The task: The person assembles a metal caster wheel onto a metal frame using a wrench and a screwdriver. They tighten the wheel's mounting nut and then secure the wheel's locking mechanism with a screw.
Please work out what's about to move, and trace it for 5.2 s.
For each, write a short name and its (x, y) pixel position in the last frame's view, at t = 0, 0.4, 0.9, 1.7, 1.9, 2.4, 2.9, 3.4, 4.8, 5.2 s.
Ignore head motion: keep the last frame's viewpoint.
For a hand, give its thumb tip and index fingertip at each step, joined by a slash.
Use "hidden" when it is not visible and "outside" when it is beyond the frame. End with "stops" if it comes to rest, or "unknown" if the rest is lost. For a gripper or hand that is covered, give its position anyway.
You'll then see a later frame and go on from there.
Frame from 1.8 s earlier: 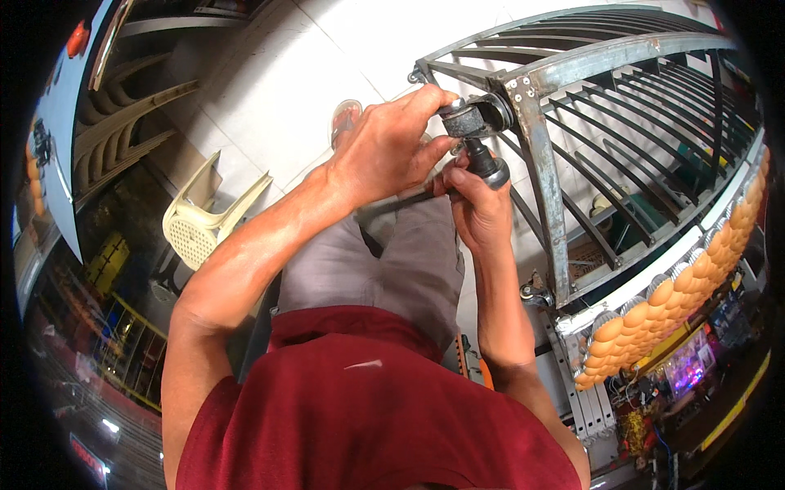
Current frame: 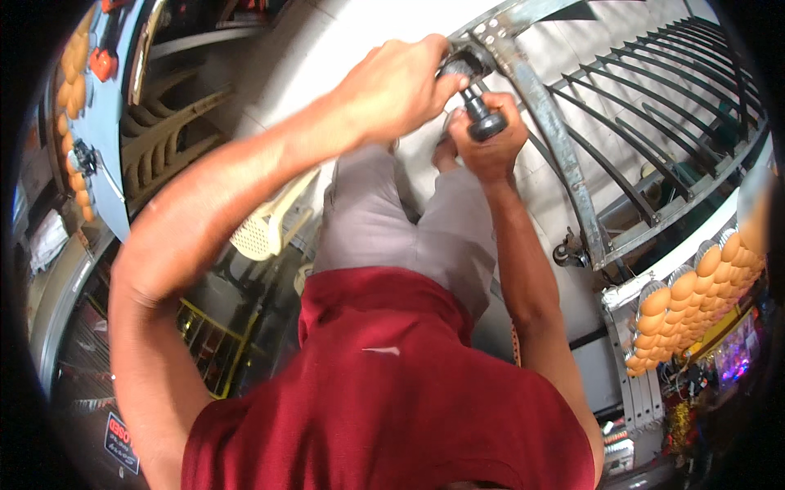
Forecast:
black ratchet socket wrench: (482, 122) (481, 123) (477, 126) (457, 152) (452, 155) (432, 169) (482, 129) (482, 125) hidden hidden
worn grey caster wheel: (454, 69) (449, 74) (457, 65) (449, 73) (447, 72) (448, 75) (448, 74) (457, 67) (496, 77) (486, 77)
left hand: (462, 77)/(435, 61) (454, 85)/(434, 61) (461, 82)/(429, 66) (450, 91)/(438, 58) (455, 88)/(434, 65) (446, 93)/(435, 67) (448, 91)/(435, 62) (471, 72)/(433, 69) (494, 97)/(472, 84) (474, 86)/(457, 62)
right hand: (457, 112)/(475, 105) (459, 115)/(460, 114) (453, 122)/(467, 124) (460, 128)/(465, 121) (456, 126)/(467, 125) (463, 122)/(467, 124) (450, 117)/(470, 114) (456, 109)/(481, 105) unknown

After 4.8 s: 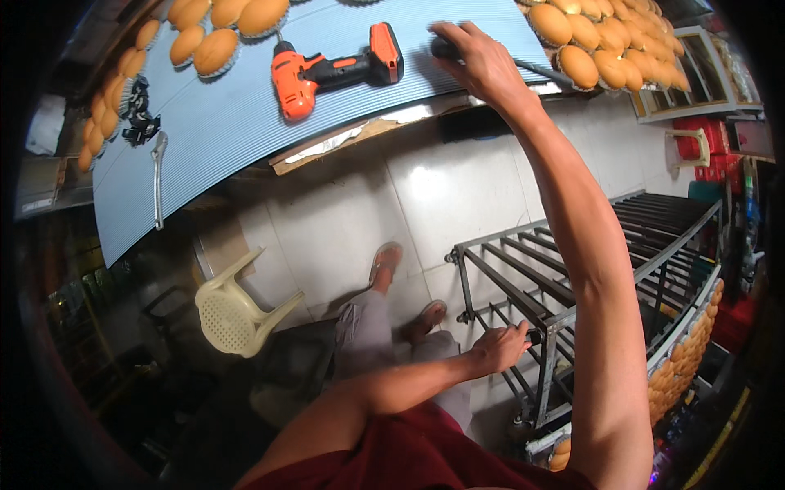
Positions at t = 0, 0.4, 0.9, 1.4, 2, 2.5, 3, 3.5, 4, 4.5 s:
worn grey caster wheel: (532, 336) (527, 334) (516, 329) (518, 332) (518, 333) (519, 334) stops
left hand: (528, 346)/(518, 334) (521, 337)/(515, 318) (509, 338)/(511, 321) (512, 342)/(514, 324) (512, 342)/(514, 326) (513, 343)/(515, 328) stops
right hand: (443, 57)/(441, 29) (522, 211)/(518, 219) (526, 339)/(512, 350) (518, 344)/(512, 348) (519, 344)/(514, 349) (519, 347)/(514, 356) (527, 348)/(520, 356) (522, 352)/(523, 353) (524, 349)/(518, 361) (524, 351)/(514, 360)

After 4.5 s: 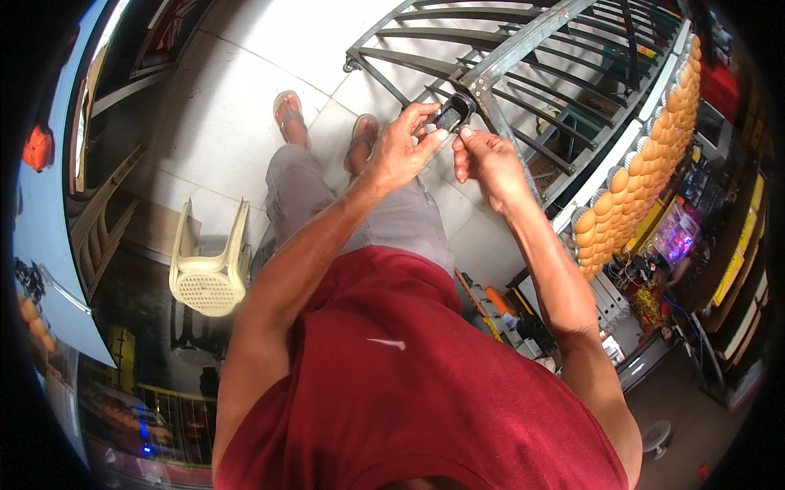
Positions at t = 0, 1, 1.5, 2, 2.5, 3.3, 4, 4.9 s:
small silver combination wrench: hidden hidden hidden hidden hidden (413, 101) (369, 88) (115, 290)
worn grey caster wheel: (448, 119) (447, 116) (447, 116) (447, 115) (447, 115) (442, 117) (427, 146) (146, 249)
steel axle bolt: hidden (453, 128) (452, 131) (452, 131) (453, 132) (428, 100) (406, 94) (104, 286)
left hand: (442, 134)/(437, 109) (443, 125)/(438, 106) (440, 126)/(439, 104) (440, 127)/(437, 104) (440, 128)/(435, 104) (428, 111)/(428, 110) (387, 89)/(387, 94) (114, 282)/(113, 276)
right hand: (463, 132)/(456, 148) (457, 136)/(459, 136) (458, 132)/(449, 136) (464, 131)/(448, 141) (474, 138)/(469, 135) (453, 123)/(448, 139) (449, 144)/(424, 153) (156, 230)/(171, 200)

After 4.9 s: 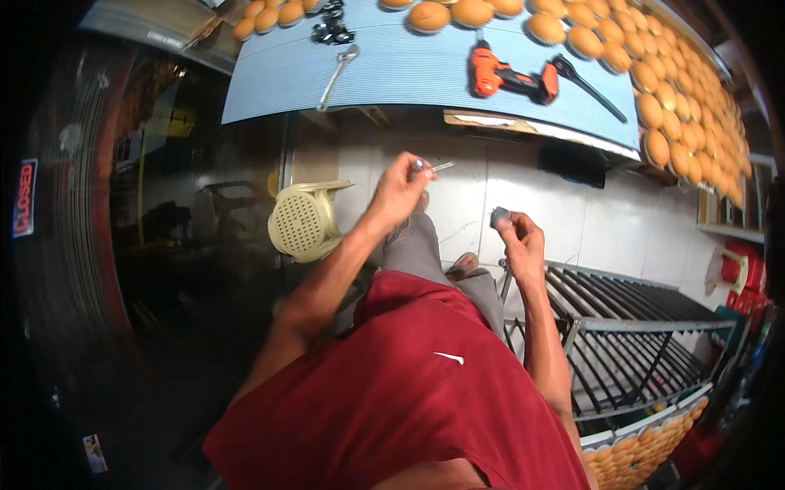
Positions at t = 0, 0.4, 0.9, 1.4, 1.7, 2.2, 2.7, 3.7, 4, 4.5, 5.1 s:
small silver combination wrench: (418, 168) (396, 63) (381, 57) (372, 78) (404, 71) (362, 27) (380, 82) (342, 40) (343, 38) (325, 47) (311, 60)
worn grey caster wheel: (500, 218) (431, 64) (425, 57) stops
steel axle bolt: (442, 167) (404, 62) stops
black swivel caster with mounting plate: (342, 36) (342, 36) (342, 36) (342, 36) (342, 36) (358, 32) (365, 44) (326, 23) (320, 20) (319, 32) (317, 34)
left hand: (430, 171)/(429, 168) (400, 68)/(396, 69) (377, 59)/(376, 53) (367, 61)/(376, 59) (360, 66)/(350, 49) (359, 73)/(352, 55) (374, 50)/(358, 35) (321, 9)/(335, 10) (317, 12)/(319, 16) (317, 23)/(320, 23) (320, 42)/(326, 27)
right hand: (499, 219)/(502, 220) (427, 70)/(448, 75) (446, 67)/(456, 63) (399, 86)/(404, 72) (390, 77)/(394, 81) (353, 42)/(365, 29) (368, 82)/(370, 98) (345, 28)/(335, 43) (344, 28)/(334, 41) (325, 37)/(319, 61) (318, 50)/(306, 71)

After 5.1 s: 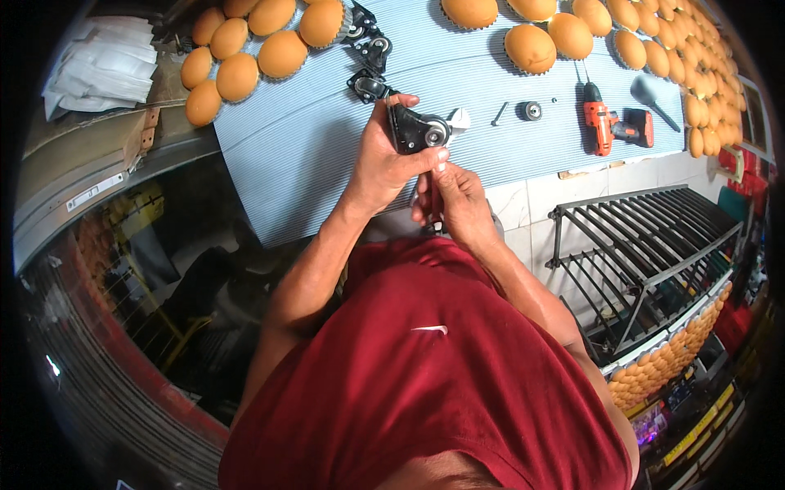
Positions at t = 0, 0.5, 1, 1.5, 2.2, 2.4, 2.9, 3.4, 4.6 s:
black ratchet socket wrench: (657, 107) (657, 107) (657, 107) (657, 107) (657, 107) (657, 107) (642, 94) (665, 119) (496, 224)
small silver combination wrench: (435, 184) (409, 235) (394, 248) hidden hidden hidden hidden (476, 222) hidden
black swivel caster with mounting plate: (417, 130) (422, 183) (429, 212) (433, 219) (485, 247) (504, 244) (497, 201) (485, 168) (509, 136)
left hand: (444, 154)/(415, 104) (410, 172)/(440, 159) (398, 180)/(453, 200) (428, 217)/(433, 216) (495, 269)/(491, 234) (507, 259)/(504, 234) (502, 216)/(492, 188) (489, 176)/(485, 170) (505, 151)/(503, 120)
right hand: (438, 162)/(422, 192) (434, 215)/(449, 199) (427, 239)/(420, 199) (432, 240)/(452, 217) (491, 273)/(470, 243) (513, 268)/(494, 241) (642, 100)/(646, 83) (654, 82)/(653, 82) (559, 153)/(529, 175)

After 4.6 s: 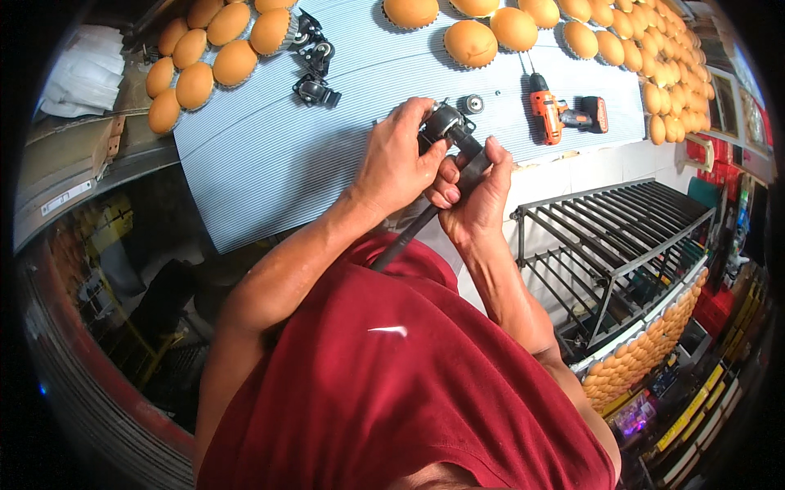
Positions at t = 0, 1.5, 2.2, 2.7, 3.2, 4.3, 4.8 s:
black ratchet socket wrench: (432, 211) (402, 199) (429, 170) (452, 210) (468, 183) (442, 193) (432, 223)
small silver combination wrench: hidden hidden hidden hidden (386, 155) (384, 211) (406, 195)
black swivel caster with mounting plate: (444, 124) (393, 131) (410, 92) (440, 62) (414, 80) (414, 106) (419, 125)
left hand: (441, 140)/(436, 108) (379, 128)/(377, 122) (396, 133)/(395, 122) (442, 92)/(410, 52) (416, 79)/(418, 75) (458, 120)/(420, 77) (454, 134)/(425, 117)
right hand: (496, 137)/(467, 161) (418, 128)/(417, 146) (404, 168)/(420, 160) (471, 138)/(459, 155) (493, 133)/(474, 140) (428, 139)/(447, 157) (444, 139)/(432, 158)

